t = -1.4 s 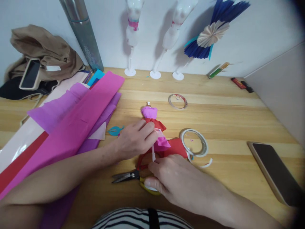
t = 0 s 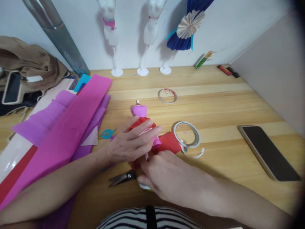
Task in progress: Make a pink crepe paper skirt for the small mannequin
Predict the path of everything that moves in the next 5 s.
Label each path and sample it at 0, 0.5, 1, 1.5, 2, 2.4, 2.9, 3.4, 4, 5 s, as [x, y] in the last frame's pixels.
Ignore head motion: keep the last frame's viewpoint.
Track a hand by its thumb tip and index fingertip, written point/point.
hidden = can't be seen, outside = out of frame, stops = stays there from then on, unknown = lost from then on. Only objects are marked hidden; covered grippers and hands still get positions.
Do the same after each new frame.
small mannequin in a purple, red and pink paper dress: [142, 129] [143, 129] [143, 129] [143, 128] [143, 130] [142, 130] [142, 130] [147, 102] [158, 97] [159, 100]
left hand: [147, 143]/[149, 146] [148, 139]/[147, 141] [147, 139]/[149, 140] [145, 138]/[147, 141] [149, 140]/[152, 138] [145, 144]/[154, 140] [129, 116]/[131, 123] [113, 102]/[116, 114] [149, 116]/[142, 120] [155, 122]/[149, 119]
right hand: [141, 174]/[145, 175] [162, 149]/[167, 150] [166, 146]/[165, 153] [165, 145]/[163, 151] [166, 165]/[168, 179] [167, 148]/[178, 161] [145, 158]/[147, 165] [145, 131]/[150, 143] [143, 124]/[145, 134] [144, 124]/[144, 131]

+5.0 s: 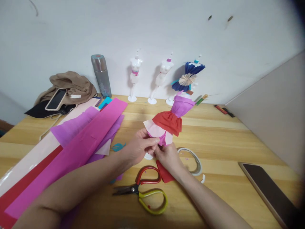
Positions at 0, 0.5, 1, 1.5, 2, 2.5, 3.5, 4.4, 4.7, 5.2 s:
small mannequin in a purple, red and pink paper dress: [167, 125] [168, 124] [166, 125] [167, 123] [166, 126] [166, 124] [163, 125] [152, 114] [156, 118] [157, 119]
left hand: [164, 140]/[159, 138] [155, 132]/[153, 135] [156, 132]/[153, 133] [153, 134]/[153, 136] [160, 137]/[152, 137] [154, 133]/[151, 136] [157, 137]/[155, 138] [161, 137]/[153, 142] [162, 142]/[155, 149] [160, 144]/[156, 147]
right hand: [153, 143]/[152, 149] [153, 141]/[152, 147] [153, 143]/[152, 147] [156, 140]/[156, 147] [154, 140]/[153, 146] [155, 140]/[156, 146] [150, 140]/[154, 147] [159, 138]/[161, 145] [168, 134]/[169, 134] [166, 136]/[167, 135]

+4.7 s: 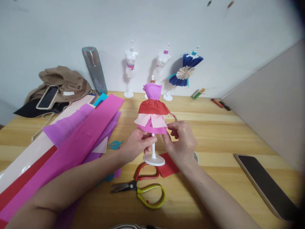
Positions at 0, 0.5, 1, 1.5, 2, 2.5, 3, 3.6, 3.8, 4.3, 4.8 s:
small mannequin in a purple, red and pink paper dress: [153, 114] [153, 115] [157, 118] [150, 114] [146, 112] [155, 122] [153, 122] [152, 122] [151, 123] [152, 130] [155, 134]
left hand: [159, 138]/[152, 146] [157, 140]/[153, 143] [160, 143]/[155, 143] [155, 135]/[149, 139] [150, 134]/[146, 137] [161, 141]/[153, 142] [156, 141]/[152, 144] [156, 142]/[151, 147] [155, 141]/[152, 144] [154, 144]/[152, 146] [158, 152]/[153, 151]
right hand: [166, 130]/[166, 130] [163, 132]/[165, 131] [167, 131]/[166, 135] [159, 144]/[156, 149] [139, 161]/[140, 171] [154, 176]/[155, 188] [161, 136]/[159, 133] [166, 130]/[166, 133] [166, 130]/[166, 132] [163, 130]/[163, 130] [160, 134]/[166, 138]

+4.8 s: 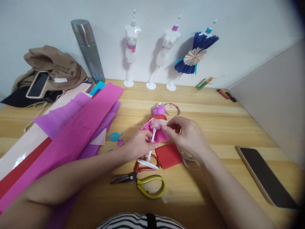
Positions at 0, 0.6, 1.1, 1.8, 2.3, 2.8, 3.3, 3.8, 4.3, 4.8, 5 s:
small mannequin in a purple, red and pink paper dress: [156, 125] [156, 126] [157, 126] [156, 126] [154, 126] [153, 126] [151, 126] stops
left hand: [159, 144]/[153, 143] [157, 129]/[156, 135] [157, 132]/[155, 139] [154, 131]/[153, 135] [152, 131]/[150, 135] [150, 129]/[149, 133] [152, 127]/[150, 131] [151, 127]/[150, 132] [152, 127]/[151, 132] [151, 123]/[151, 130] [151, 122]/[152, 128]
right hand: [163, 126]/[169, 130] [158, 122]/[163, 129] [160, 120]/[166, 128] [166, 116]/[169, 123] [165, 121]/[170, 128] [159, 123]/[164, 129] [154, 122]/[158, 126] [154, 120]/[160, 126] stops

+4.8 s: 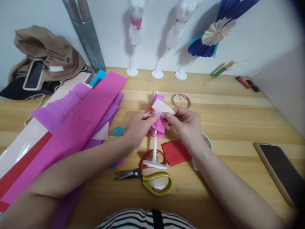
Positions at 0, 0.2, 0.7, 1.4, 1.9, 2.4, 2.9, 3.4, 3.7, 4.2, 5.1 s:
small mannequin in a purple, red and pink paper dress: [157, 119] [157, 119] [157, 119] [157, 119] [158, 119] [158, 119] [160, 118] [160, 118] [160, 118] [161, 117] [156, 112]
left hand: [158, 116]/[158, 124] [158, 115]/[159, 123] [158, 119]/[160, 124] [160, 119]/[161, 121] [162, 119]/[164, 127] [159, 108]/[161, 121] [155, 117]/[159, 120] [158, 123]/[162, 125] [155, 119]/[159, 123] [163, 123]/[162, 129] [156, 130]/[153, 130]
right hand: [162, 112]/[169, 121] [162, 113]/[168, 119] [161, 114]/[165, 118] [176, 108]/[166, 117] [178, 109]/[167, 120] [178, 115]/[165, 124] [182, 110]/[174, 126] [183, 108]/[177, 125] [176, 112]/[175, 126] [175, 117]/[173, 124] [161, 147]/[151, 151]

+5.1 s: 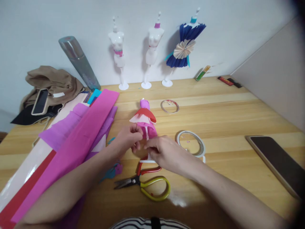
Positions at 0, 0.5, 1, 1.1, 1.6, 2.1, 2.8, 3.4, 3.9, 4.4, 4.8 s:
small mannequin in a purple, red and pink paper dress: [145, 121] [133, 108] [146, 112] [145, 112] [145, 111] [143, 110] [140, 108] stops
left hand: [145, 137]/[143, 137] [147, 127]/[143, 134] [151, 134]/[146, 149] [151, 135]/[145, 150] [154, 135]/[146, 147] [151, 136]/[145, 142] [147, 129]/[144, 139] [146, 128]/[143, 137] [147, 131]/[145, 139] [149, 131]/[143, 138] [148, 130]/[149, 139]
right hand: [153, 152]/[145, 157] [150, 145]/[137, 145] [160, 139]/[154, 134] [153, 141]/[145, 137] [150, 145]/[142, 134] [145, 148]/[135, 139] [154, 146]/[155, 155] [151, 129]/[158, 137] [149, 128]/[153, 136] [149, 136]/[162, 146] [156, 131]/[149, 132]

